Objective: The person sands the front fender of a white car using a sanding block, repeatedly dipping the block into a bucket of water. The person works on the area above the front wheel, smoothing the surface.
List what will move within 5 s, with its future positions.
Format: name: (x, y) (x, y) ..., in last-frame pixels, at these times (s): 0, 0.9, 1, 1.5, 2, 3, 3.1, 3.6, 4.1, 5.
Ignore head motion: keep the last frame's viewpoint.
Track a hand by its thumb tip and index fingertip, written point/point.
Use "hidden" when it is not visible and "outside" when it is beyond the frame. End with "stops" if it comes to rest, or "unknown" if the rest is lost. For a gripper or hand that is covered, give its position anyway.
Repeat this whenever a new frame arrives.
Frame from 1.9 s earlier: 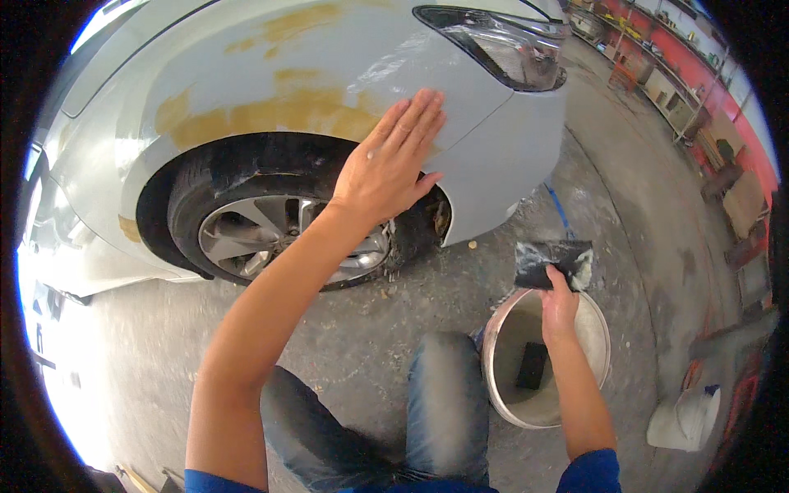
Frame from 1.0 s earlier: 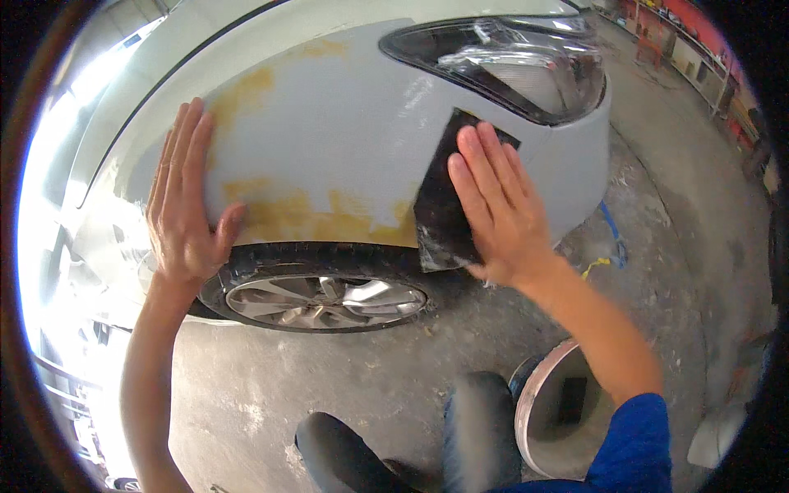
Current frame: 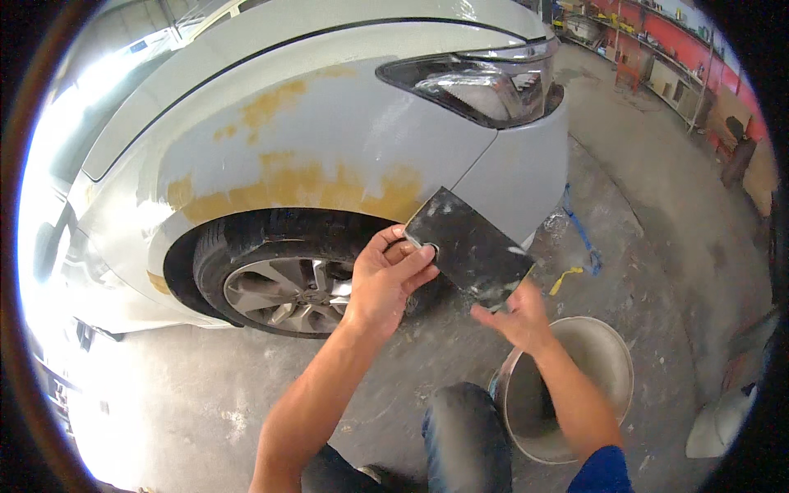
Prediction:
black sandpaper sheet: (470, 246) (370, 176) (426, 180) (372, 165) (366, 170) (436, 174) (405, 166) (412, 164) (317, 165) (347, 192)
left hand: (426, 249)/(409, 230) (236, 174)/(237, 130) (235, 173)/(237, 129) (239, 175)/(238, 130) (236, 173)/(233, 128) stops
right hand: (471, 312)/(493, 247) (387, 195)/(356, 150) (418, 194)/(393, 150) (375, 187)/(365, 133) (363, 197)/(351, 139) (423, 189)/(409, 133) (414, 186)/(397, 126) (399, 188)/(385, 122) (330, 197)/(316, 127) (338, 211)/(324, 160)

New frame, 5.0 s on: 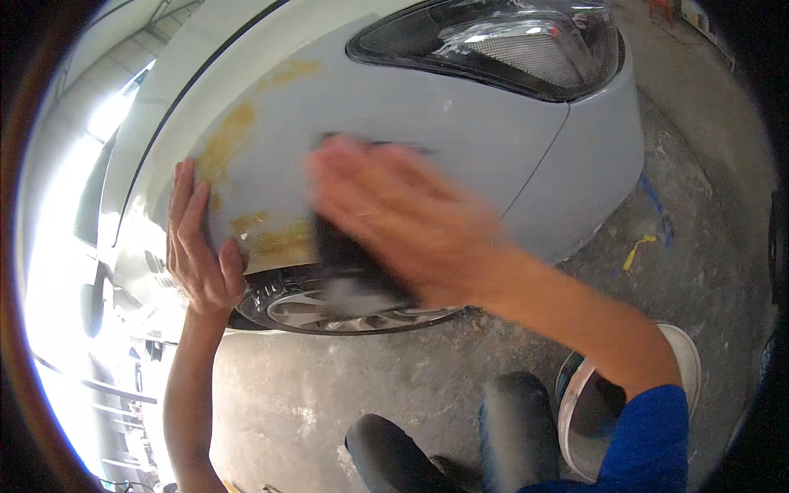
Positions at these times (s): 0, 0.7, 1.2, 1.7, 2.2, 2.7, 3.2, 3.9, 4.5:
black sandpaper sheet: (370, 224) (313, 224) (453, 183) (426, 205) (663, 308) (602, 369) (625, 372) (654, 229) (640, 270)
left hand: (220, 233)/(200, 180) (225, 227)/(208, 176) (226, 226)/(205, 178) (232, 225)/(207, 173) (322, 185)/(266, 122) (491, 236)/(479, 170) (465, 251)/(475, 193) (488, 182)/(479, 85) (484, 265)/(507, 201)
right hand: (363, 248)/(325, 191) (345, 249)/(290, 192) (432, 220)/(392, 139) (404, 243)/(371, 162) (666, 322)/(656, 302) (597, 381)/(594, 364) (612, 373)/(610, 364) (656, 234)/(655, 233) (640, 276)/(643, 276)

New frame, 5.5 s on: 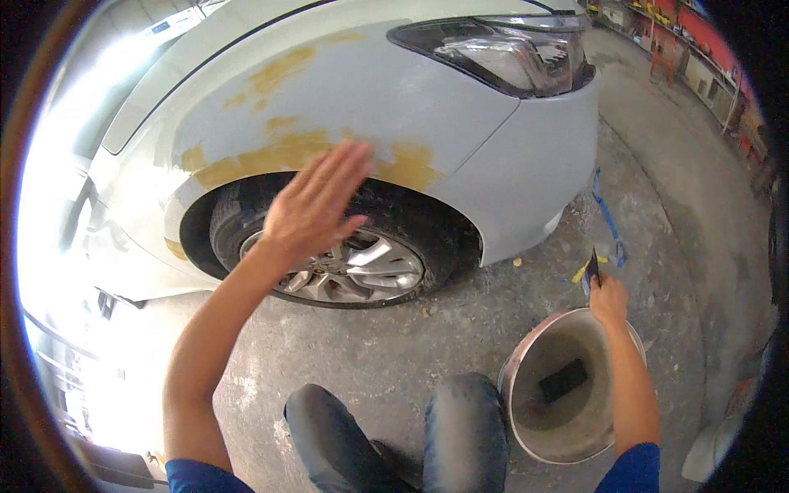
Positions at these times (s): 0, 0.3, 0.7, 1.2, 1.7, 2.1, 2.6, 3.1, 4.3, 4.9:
black sandpaper sheet: (592, 272) (588, 273) (415, 147) (330, 99) (337, 110) (333, 115) (274, 118) (294, 110) (280, 125) (250, 152)
left hand: (357, 221)/(363, 161) (248, 200)/(227, 148) (218, 153)/(199, 112) (219, 156)/(199, 114) (212, 156)/(193, 115) (203, 153)/(192, 114) (210, 148)/(199, 109) (207, 147)/(197, 111) (207, 163)/(194, 118) (212, 162)/(198, 116)
right hand: (593, 278)/(597, 282) (592, 275)/(597, 282) (420, 169)/(396, 107) (335, 144)/(297, 85) (328, 148)/(302, 77) (342, 150)/(298, 77) (300, 152)/(261, 79) (316, 155)/(267, 82) (284, 162)/(254, 100) (276, 171)/(238, 115)

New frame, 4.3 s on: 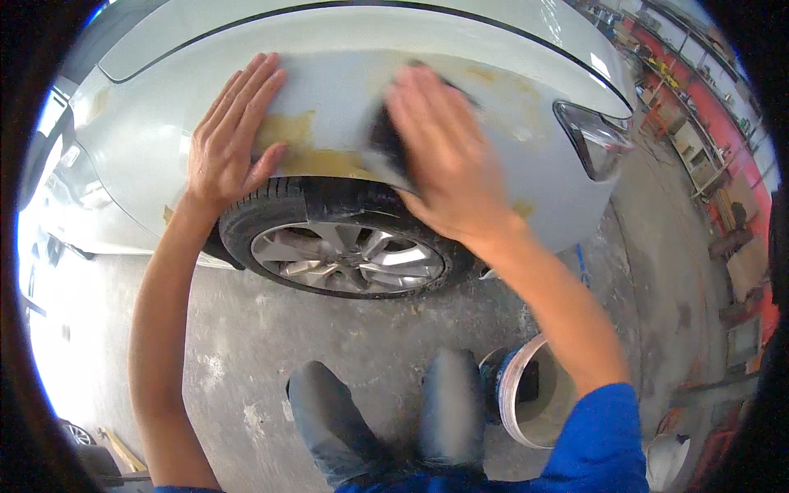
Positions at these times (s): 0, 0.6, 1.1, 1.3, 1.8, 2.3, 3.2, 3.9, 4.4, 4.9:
black sandpaper sheet: (413, 129) (356, 143) (358, 93) (448, 100) (361, 101) (460, 106) (409, 102) (347, 89) (349, 102) (503, 117)
left hand: (284, 135)/(282, 67) (294, 137)/(289, 67) (297, 137)/(291, 67) (288, 140)/(279, 69) (298, 143)/(288, 67) (291, 141)/(278, 69) (298, 144)/(285, 69) (249, 163)/(220, 91) (253, 161)/(226, 93) (290, 148)/(269, 72)
right hand: (393, 168)/(397, 89) (375, 171)/(363, 94) (370, 139)/(346, 65) (430, 146)/(416, 67) (366, 151)/(352, 63) (463, 156)/(455, 70) (413, 153)/(391, 60) (348, 152)/(306, 74) (357, 159)/(323, 73) (490, 162)/(500, 92)

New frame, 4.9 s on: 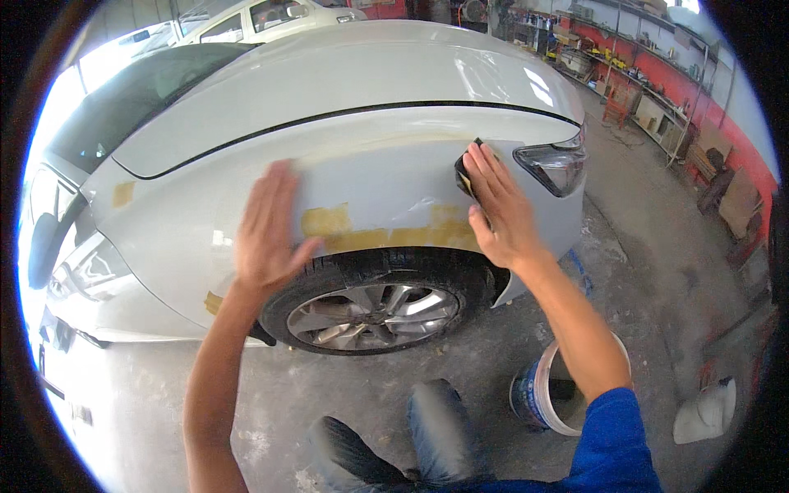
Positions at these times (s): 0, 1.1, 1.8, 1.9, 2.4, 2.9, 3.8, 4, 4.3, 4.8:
black sandpaper sheet: (476, 175) (473, 224) (452, 192) (456, 172) (468, 188) (476, 186) (417, 177) (454, 164) (455, 163) (427, 168)
left hand: (322, 232)/(294, 172) (413, 219)/(423, 155) (390, 218)/(402, 151) (389, 218)/(401, 151) (393, 216)/(399, 151) (391, 216)/(402, 149) (390, 214)/(394, 150) (394, 216)/(398, 150) (393, 219)/(399, 149) (372, 244)/(366, 155)
right hand: (475, 212)/(470, 157) (472, 238)/(488, 189) (439, 201)/(467, 153) (442, 196)/(469, 146) (448, 202)/(481, 154) (463, 199)/(488, 153) (418, 191)/(454, 141) (433, 187)/(470, 138) (430, 179)/(464, 136) (421, 202)/(417, 144)

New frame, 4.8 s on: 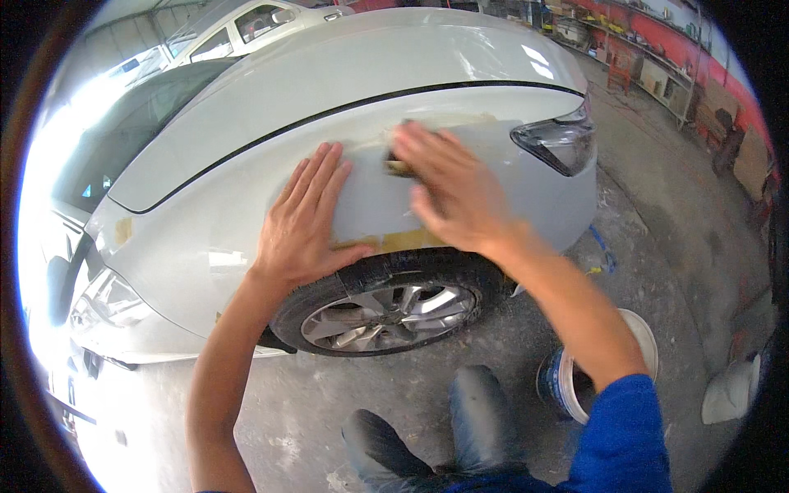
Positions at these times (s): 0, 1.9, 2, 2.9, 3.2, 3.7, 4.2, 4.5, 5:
black sandpaper sheet: (417, 160) (453, 155) (456, 155) (488, 203) (391, 221) (441, 241) (468, 249) (432, 241) (454, 236)
left hand: (368, 249)/(348, 156) (359, 242)/(342, 158) (360, 242)/(342, 159) (353, 239)/(339, 157) (340, 246)/(345, 158) (338, 249)/(342, 161) (347, 249)/(350, 159) (343, 259)/(346, 165) (327, 264)/(333, 175)
right hand: (415, 198)/(402, 136) (448, 193)/(470, 125) (444, 190)/(466, 120) (470, 238)/(483, 180) (391, 247)/(381, 185) (427, 261)/(429, 211) (439, 263)/(446, 215) (419, 266)/(418, 211) (433, 256)/(449, 202)

